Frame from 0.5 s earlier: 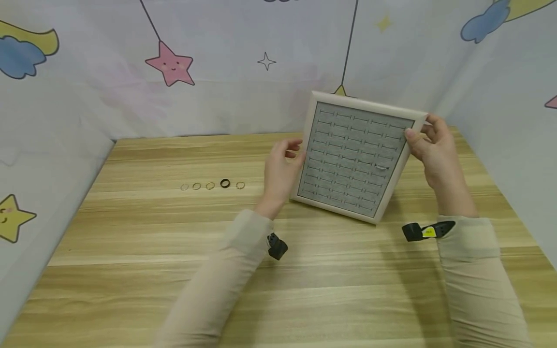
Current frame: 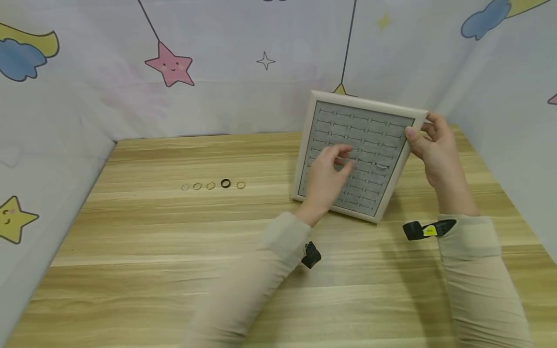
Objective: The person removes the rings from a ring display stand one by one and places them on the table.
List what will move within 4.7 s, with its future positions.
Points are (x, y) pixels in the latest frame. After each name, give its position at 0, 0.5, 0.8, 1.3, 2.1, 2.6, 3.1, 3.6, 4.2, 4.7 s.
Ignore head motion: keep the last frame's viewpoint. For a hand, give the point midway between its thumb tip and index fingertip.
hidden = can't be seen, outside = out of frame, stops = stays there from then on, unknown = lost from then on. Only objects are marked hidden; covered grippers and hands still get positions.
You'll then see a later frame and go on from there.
silver ring: (381, 166) (381, 166) (381, 166) (381, 168) (381, 172) (344, 155) (287, 162) (261, 176) (259, 184) (259, 183)
left hand: (348, 156) (373, 166) (375, 167) (377, 171) (374, 176) (341, 155) (287, 162) (261, 174) (256, 183) (257, 183)

